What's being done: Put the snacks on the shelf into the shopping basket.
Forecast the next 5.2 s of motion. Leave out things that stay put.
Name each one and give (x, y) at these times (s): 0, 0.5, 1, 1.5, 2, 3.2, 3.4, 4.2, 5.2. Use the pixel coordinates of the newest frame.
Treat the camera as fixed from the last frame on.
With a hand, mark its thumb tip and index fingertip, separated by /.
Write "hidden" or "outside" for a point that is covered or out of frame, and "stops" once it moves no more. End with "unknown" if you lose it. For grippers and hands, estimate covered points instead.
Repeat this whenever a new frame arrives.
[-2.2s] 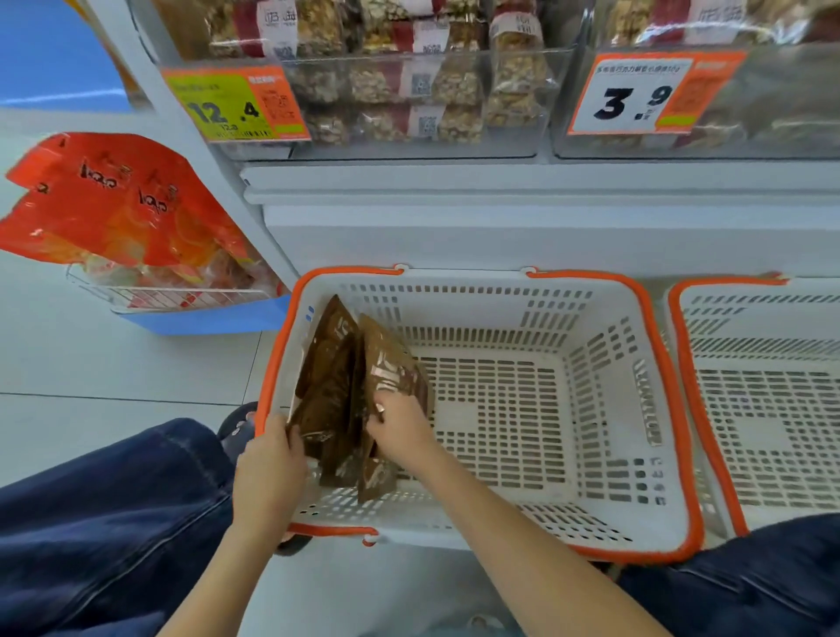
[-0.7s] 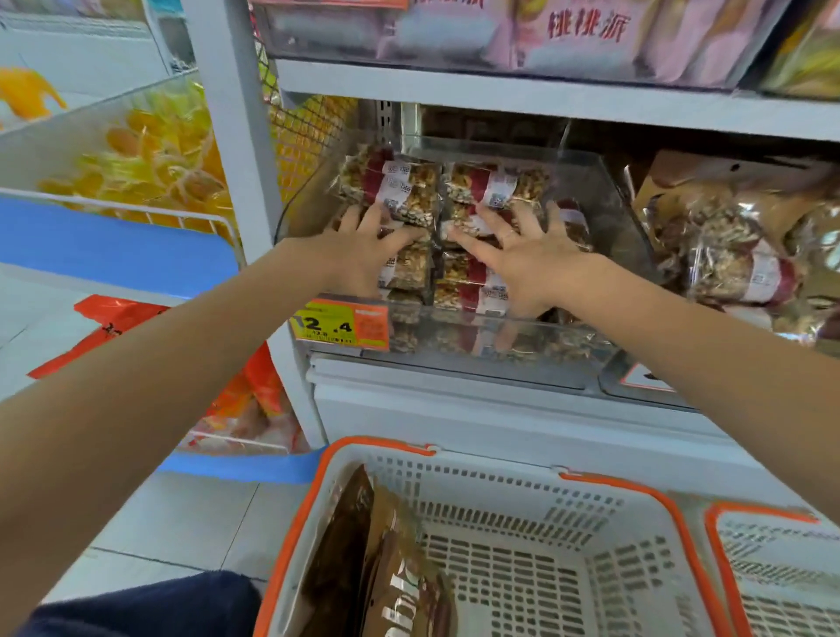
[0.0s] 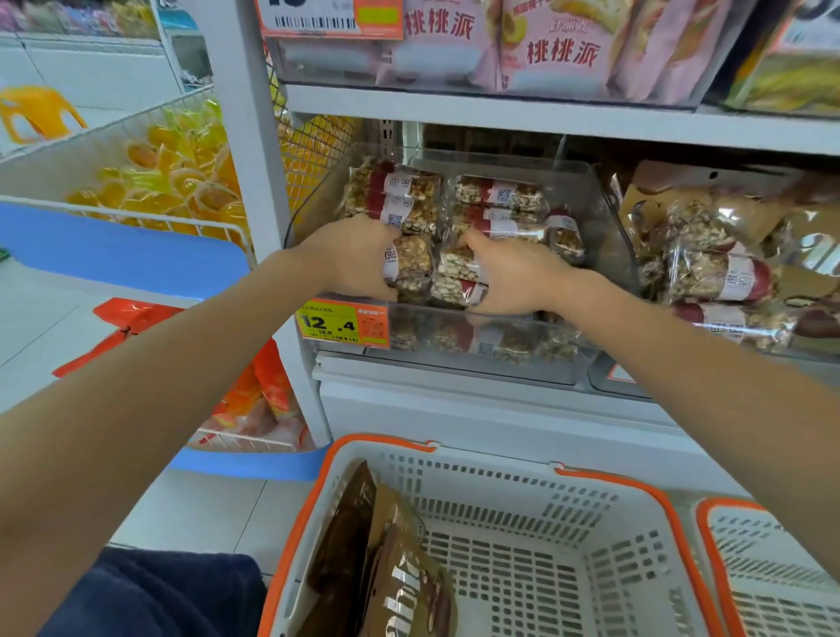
bunch of wrapped nut bars: (407, 261) (484, 299) (464, 627) (473, 628) stops
bunch of wrapped nut bars: (462, 273) (562, 270) (520, 630) outside stops
bunch of wrapped nut bars: hidden hidden (493, 238) (493, 238) (470, 240) (540, 552) (529, 588) stops
bunch of wrapped nut bars: hidden hidden hidden hidden (381, 246) (381, 246) (381, 246) (375, 247) (532, 445)
left hand: (398, 287)/(388, 250) (512, 368)/(468, 316) (516, 626)/(471, 620) (420, 359)/(430, 343) (380, 272)/(383, 245) (491, 541)/(496, 490) (471, 442)/(483, 417) (326, 270)/(338, 249) (529, 468)/(506, 398)
right hand: (464, 311)/(462, 234) (536, 330)/(575, 239) outside/(558, 607) (490, 364)/(494, 321) (463, 314)/(463, 213) (523, 598)/(561, 557) (541, 503)/(561, 464) (381, 295)/(366, 206) (519, 498)/(536, 409)

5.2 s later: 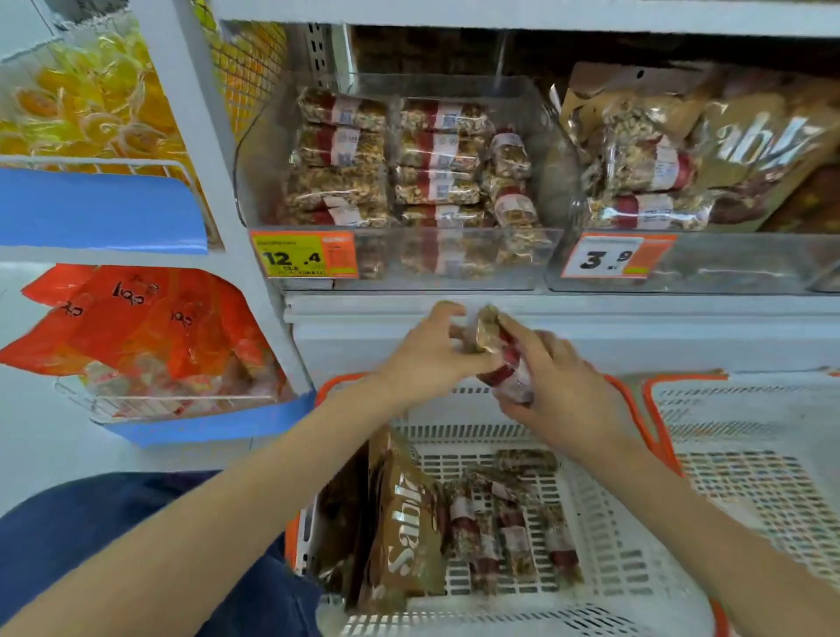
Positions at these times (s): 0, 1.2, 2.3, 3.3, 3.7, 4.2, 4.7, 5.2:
bunch of wrapped nut bars: (501, 357) (530, 469) (530, 469) hidden hidden hidden hidden hidden
bunch of wrapped nut bars: (341, 147) (331, 149) (636, 325) (576, 535) hidden hidden hidden hidden
wrapped nut bar: (336, 188) (336, 188) (365, 162) (341, 202) stops
bunch of wrapped nut bars: hidden hidden (462, 133) (462, 133) (427, 131) (431, 154) (428, 154) (437, 136)
left hand: (502, 359)/(475, 306) (326, 240)/(331, 223) (385, 186)/(354, 179) (456, 393)/(458, 345) (332, 289)/(321, 237) (333, 255)/(331, 220) (332, 250)/(330, 218) (336, 267)/(325, 224)
right hand: (495, 394)/(503, 313) (326, 215)/(331, 151) (609, 374)/(623, 290) (546, 376)/(544, 361) (426, 181)/(438, 105) (429, 192)/(438, 111) (424, 185)/(432, 116) (430, 188)/(437, 75)

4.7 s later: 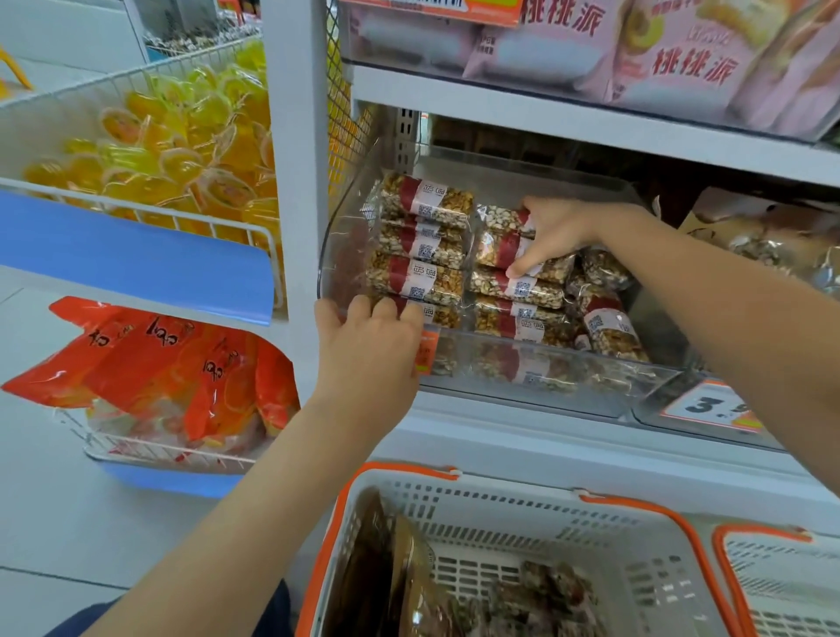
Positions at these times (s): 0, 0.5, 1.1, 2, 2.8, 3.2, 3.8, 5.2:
bunch of wrapped nut bars: (509, 239) (555, 246) outside (545, 623) (545, 623) (545, 623) hidden hidden
bunch of wrapped nut bars: hidden hidden (538, 279) (509, 263) (510, 269) (507, 265) (645, 527) (574, 616)
bunch of wrapped nut bars: hidden (418, 241) (418, 241) (418, 241) (418, 241) (418, 241) (418, 241) (455, 267)
left hand: (408, 343)/(411, 306) (408, 362)/(404, 311) outside/(537, 601) (411, 354)/(410, 313) (431, 345)/(433, 311) (431, 345)/(433, 315) (622, 613)/(609, 561) (428, 321)/(434, 231)
right hand: (505, 274)/(518, 201) (544, 305)/(572, 185) outside/(579, 607) (511, 314)/(518, 220) (493, 307)/(504, 234) (504, 313)/(504, 226) (602, 571)/(652, 493) (623, 502)/(631, 486)

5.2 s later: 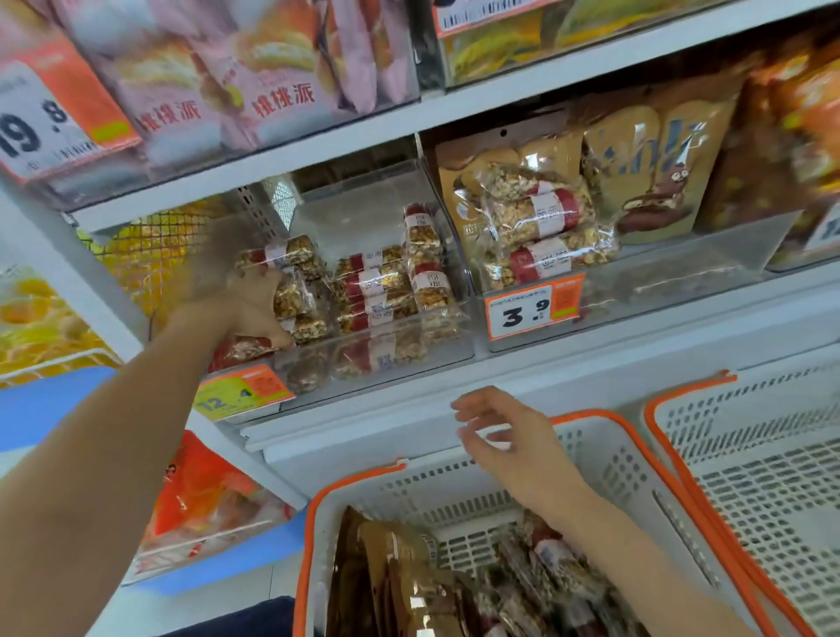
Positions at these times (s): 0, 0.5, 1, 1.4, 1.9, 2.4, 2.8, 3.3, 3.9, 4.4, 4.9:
bunch of wrapped nut bars: (291, 299) (278, 302) (270, 292) (263, 294) (266, 294) (215, 258) (396, 379) (521, 575) outside hidden hidden
bunch of wrapped nut bars: (374, 299) (363, 297) (361, 317) (363, 313) (353, 315) (323, 266) (516, 394) (591, 577) outside hidden hidden
bunch of wrapped nut bars: (421, 232) (421, 232) (421, 232) (421, 232) (421, 232) (421, 232) (421, 232) (421, 232) (421, 232) (408, 231) (400, 233)
left hand: (292, 351)/(277, 276) (287, 331)/(257, 272) (288, 316)/(256, 268) (292, 318)/(257, 267) (293, 316)/(255, 266) (279, 280)/(216, 231) (453, 398)/(381, 315) (571, 589)/(522, 563) (369, 444)/(359, 416) (293, 366)/(275, 348) (291, 364)/(274, 353)
right hand: (457, 428)/(450, 413) (353, 318)/(348, 271) (341, 370)/(339, 297) (344, 347)/(362, 291) (361, 345)/(355, 312) (324, 296)/(319, 245) (484, 417)/(487, 354) (557, 570)/(599, 537) (464, 441)/(443, 440) (384, 296)/(415, 217) (373, 261)/(408, 206)

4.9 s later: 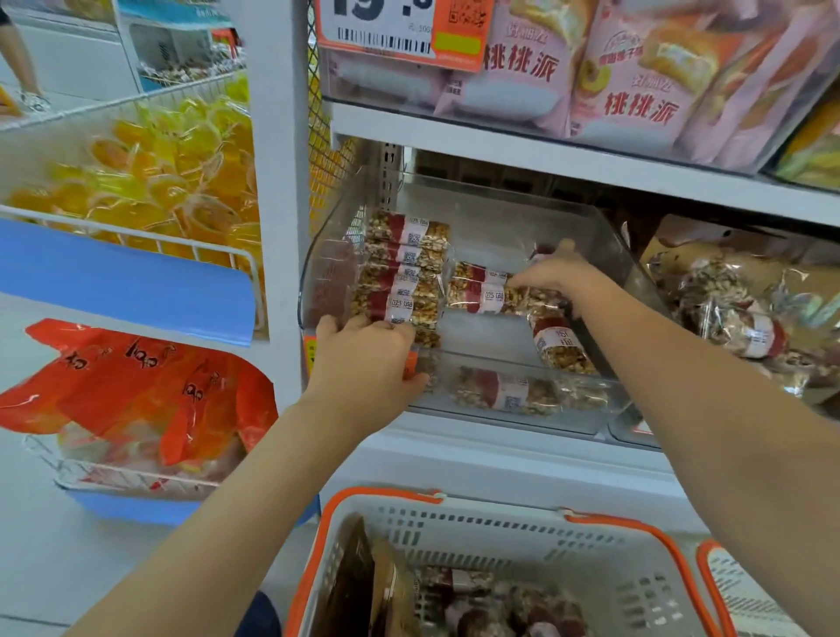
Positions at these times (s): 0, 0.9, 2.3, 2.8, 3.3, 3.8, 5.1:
bunch of wrapped nut bars: (545, 269) (579, 243) (547, 604) hidden hidden hidden hidden
bunch of wrapped nut bars: (407, 242) (407, 242) (384, 233) (401, 264) (407, 263) (440, 235) hidden
left hand: (428, 362)/(405, 338) (451, 371)/(429, 341) (374, 353)/(358, 338) (398, 339)/(392, 327) (396, 342)/(391, 329) (398, 356)/(390, 343) (378, 348)/(376, 327)
right hand: (511, 284)/(565, 247) (583, 292)/(602, 226) (392, 264)/(397, 191) (388, 294)/(398, 258) (401, 286)/(405, 257) (442, 275)/(450, 223) (371, 319)/(387, 275)

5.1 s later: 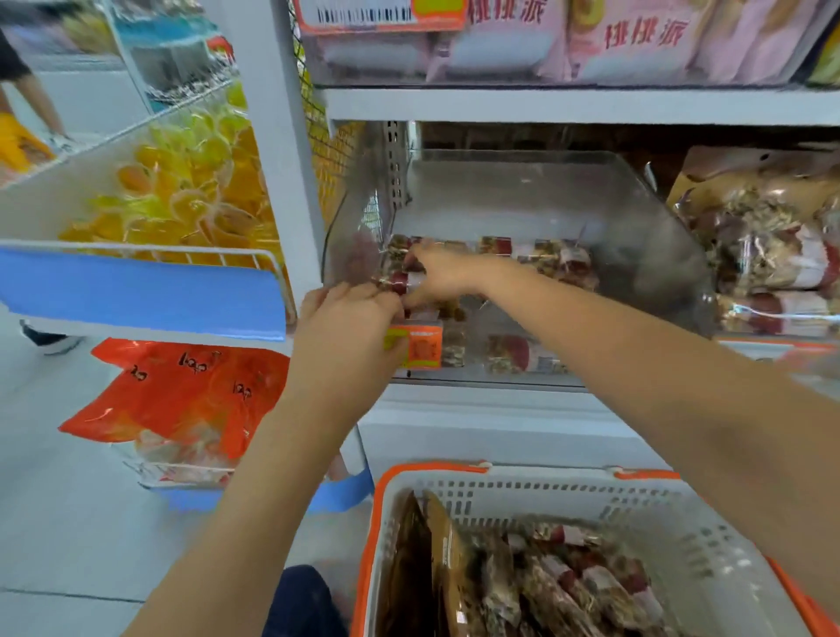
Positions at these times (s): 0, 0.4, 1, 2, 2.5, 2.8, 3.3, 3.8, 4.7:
bunch of wrapped nut bars: (413, 285) (408, 283) (611, 502) (584, 564) (584, 564) hidden hidden hidden hidden
bunch of wrapped nut bars: (444, 347) (444, 347) (444, 347) (427, 317) (479, 224) (595, 534) (578, 570) stops
bunch of wrapped nut bars: hidden hidden (545, 307) (545, 307) (545, 307) (545, 307) (545, 307) (509, 316) (483, 286)
left hand: (404, 327)/(400, 307) (410, 320)/(408, 309) (405, 356)/(404, 314) (366, 327)/(385, 307) (378, 335)/(386, 308) (396, 348)/(397, 309) (388, 333)/(392, 317) (408, 317)/(400, 308) (411, 317)/(405, 314)
right hand: (396, 301)/(406, 255) (417, 307)/(419, 269) (613, 554)/(595, 437) (407, 315)/(407, 301) (496, 288)/(523, 163) (613, 605)/(623, 496) (626, 304)/(610, 292) (531, 364)/(474, 292) (494, 319)/(501, 272)

